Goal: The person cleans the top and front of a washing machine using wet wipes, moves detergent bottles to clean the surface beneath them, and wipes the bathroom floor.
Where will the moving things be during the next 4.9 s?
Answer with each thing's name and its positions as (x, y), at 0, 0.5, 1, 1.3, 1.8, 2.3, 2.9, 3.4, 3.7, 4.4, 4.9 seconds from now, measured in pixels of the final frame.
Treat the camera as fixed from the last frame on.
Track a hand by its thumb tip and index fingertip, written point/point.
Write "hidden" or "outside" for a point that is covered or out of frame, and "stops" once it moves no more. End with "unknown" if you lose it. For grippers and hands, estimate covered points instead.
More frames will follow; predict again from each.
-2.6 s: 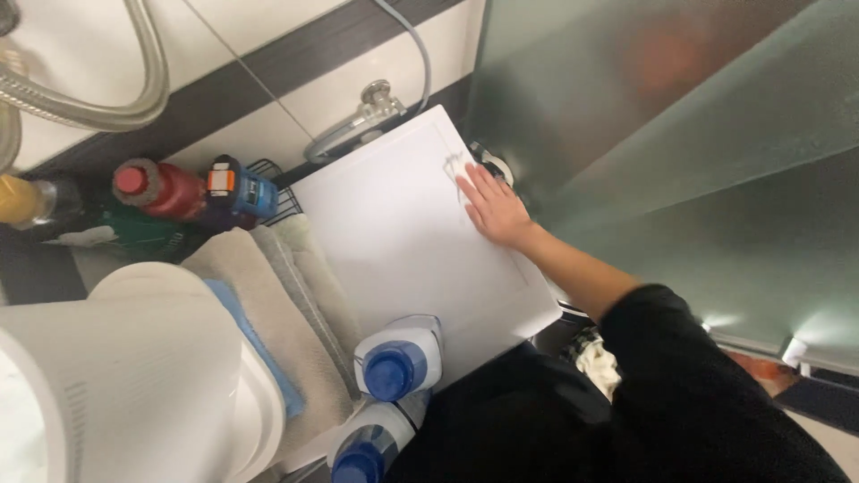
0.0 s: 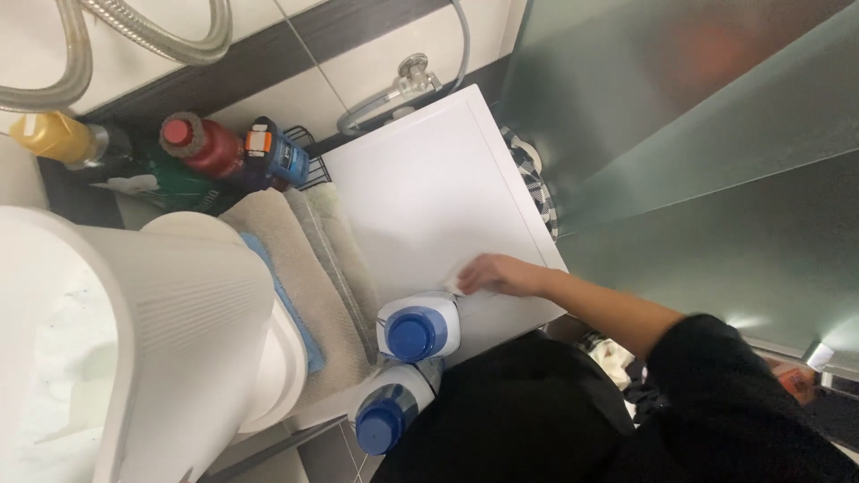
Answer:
white wet wipe: (456, 283) (555, 297) (515, 306) stops
white oval plastic tub: hidden hidden (18, 430) outside hidden hidden (419, 119) (410, 125) (478, 239) stops
white oval lid: (255, 335) (255, 335) (255, 335) (255, 335) (255, 335) (255, 335) (255, 335) (255, 335) (255, 335) (208, 318) (330, 165)
right hand: (478, 283)/(463, 296) (570, 285)/(542, 315) (349, 218)/(322, 193) (62, 367)/(126, 337) (331, 268)/(334, 278) (525, 103)/(509, 102) (490, 77)/(486, 64) (490, 73)/(488, 54) (507, 63)/(534, 21) (441, 236)/(423, 231) (532, 243)/(509, 241)

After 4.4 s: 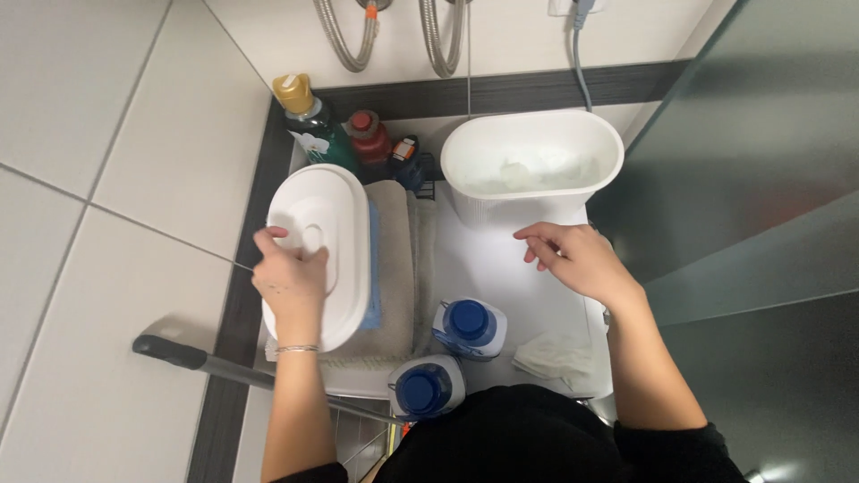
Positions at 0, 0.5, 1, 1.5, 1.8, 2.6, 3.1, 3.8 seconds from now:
white oval lid: (317, 252) (460, 176) (529, 146) (525, 155) (529, 153) stops
Lenor bottle with blue cap: (471, 327) (471, 327) (471, 327) (471, 327) (471, 327) (504, 297) (561, 238) (568, 230)
Lenor bottle with blue cap: (427, 388) (427, 388) (427, 388) (427, 388) (427, 388) (430, 383) (438, 331) (495, 230)
left hand: (319, 258)/(285, 236) (455, 190)/(453, 168) (530, 152)/(541, 126) (526, 161)/(543, 138) (527, 162)/(549, 134) (440, 416)/(411, 356) (453, 361)/(412, 298) (502, 257)/(486, 195)
right hand: (533, 243)/(518, 239) (598, 285)/(578, 279) (636, 316)/(616, 314) (623, 320)/(604, 315) (583, 329)/(577, 307) (497, 324)/(511, 267) (566, 264)/(577, 206) (551, 364)/(538, 353)

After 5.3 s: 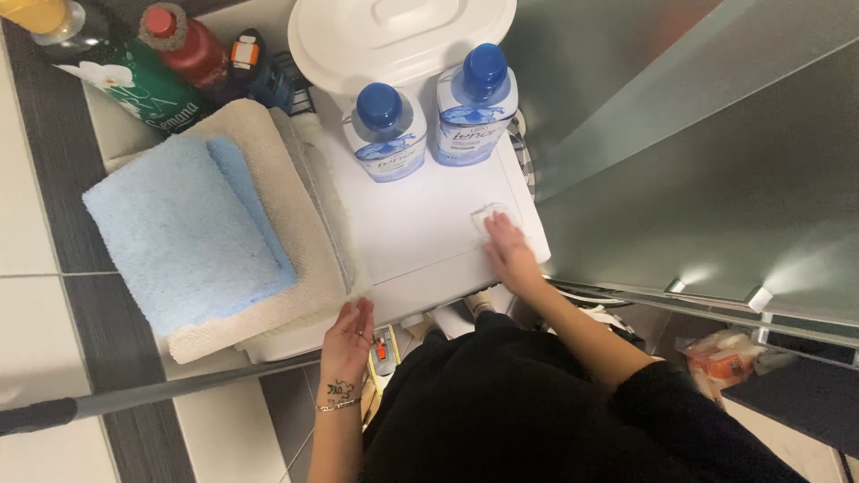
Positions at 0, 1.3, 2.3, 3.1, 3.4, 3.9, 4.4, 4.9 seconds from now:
white wet wipe: (493, 221) (487, 269) (495, 223) (517, 238) (475, 212) (474, 216) (473, 221) (471, 225)
stack of folded towels: (215, 231) (215, 231) (215, 231) (197, 219) (202, 213) (198, 202) stops
left hand: (358, 313)/(350, 305) (468, 252)/(460, 245) (342, 325)/(336, 321) (290, 309)/(309, 297) (287, 307)/(306, 298) (274, 286)/(295, 286) (268, 284)/(298, 286) (266, 285)/(293, 282)
right hand: (488, 245)/(482, 222) (489, 253)/(480, 246) (489, 253)/(489, 218) (514, 248)/(513, 238) (480, 235)/(468, 210) (329, 301)/(331, 278) (326, 313)/(307, 298) (482, 254)/(463, 233)

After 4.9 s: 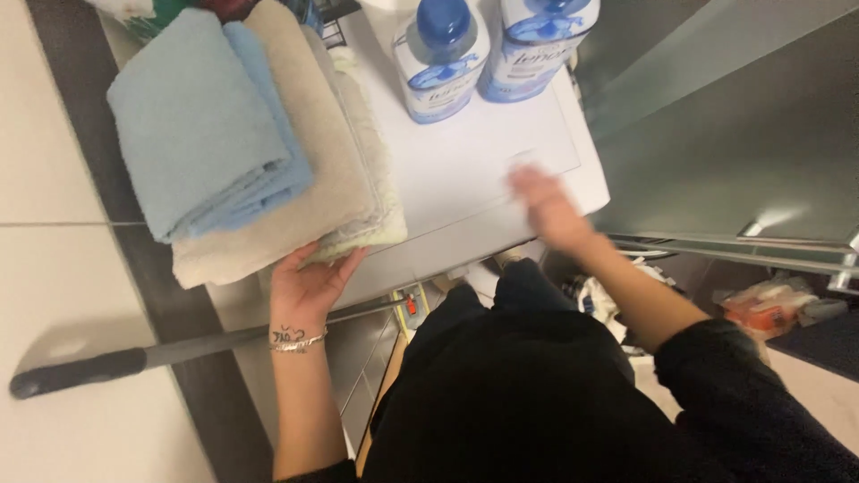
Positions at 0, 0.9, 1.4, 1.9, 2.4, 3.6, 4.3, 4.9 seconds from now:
white wet wipe: (523, 172) (539, 190) (547, 201) (481, 225) (582, 181) (544, 197) (461, 256) (537, 296)
stack of folded towels: (244, 145) (255, 147) (244, 165) (261, 171) stops
left hand: (314, 240)/(337, 238) (319, 245)/(337, 252) (318, 254)/(343, 249) (391, 305)/(388, 296) (410, 386)/(407, 377) (390, 475)/(385, 467) (399, 477)/(393, 467) (412, 440)/(408, 431)
right hand: (531, 205)/(510, 182) (357, 317)/(338, 311) (552, 230)/(530, 214) (500, 253)/(480, 240) (589, 206)/(562, 184) (549, 205)/(538, 192) (474, 266)/(469, 270) (678, 204)/(649, 199)

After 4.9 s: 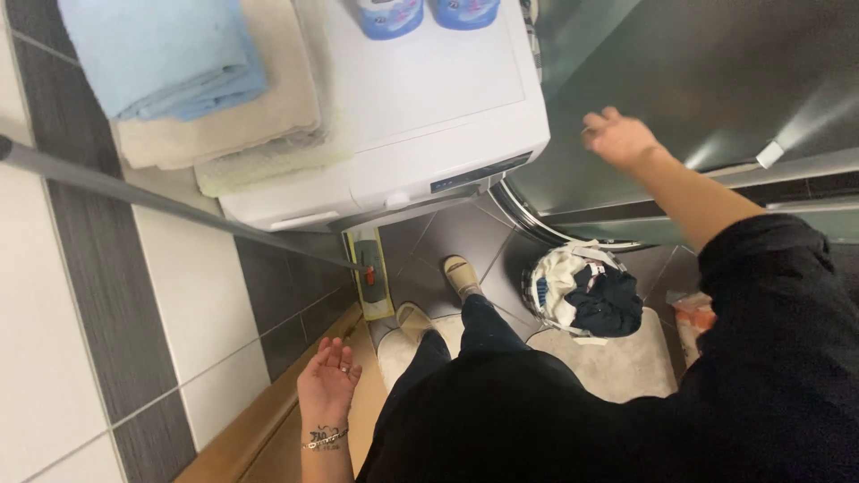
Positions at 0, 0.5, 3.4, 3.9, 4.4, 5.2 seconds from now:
white wet wipe: (477, 229) (531, 269) hidden hidden hidden hidden
small dark blue cloth: hidden hidden (541, 181) (502, 21) (456, 170) (417, 113)
right hand: (618, 151)/(593, 146) (531, 265)/(527, 257) (545, 167)/(530, 166) (510, 22)/(514, 23) (469, 174)/(446, 165) (432, 131)/(421, 126)

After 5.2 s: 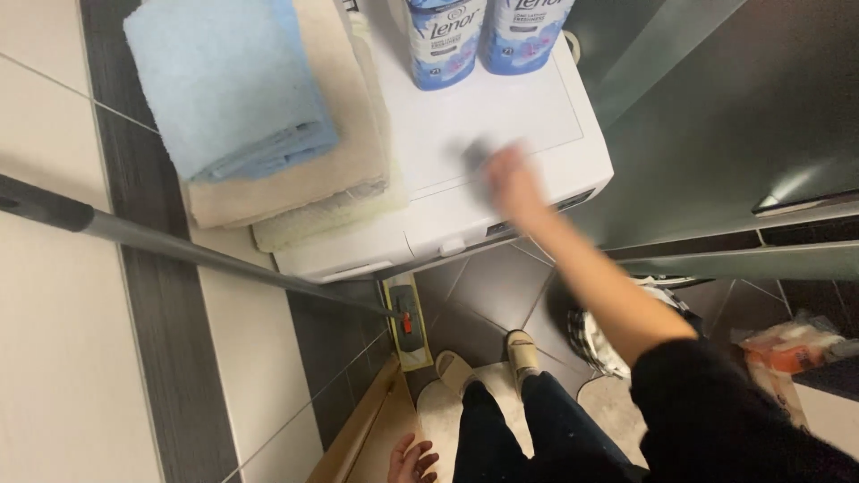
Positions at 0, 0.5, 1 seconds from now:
small dark blue cloth: (481, 161) (412, 177) (568, 156)
right hand: (497, 179)/(486, 174) (426, 185)/(409, 165) (559, 173)/(572, 146)

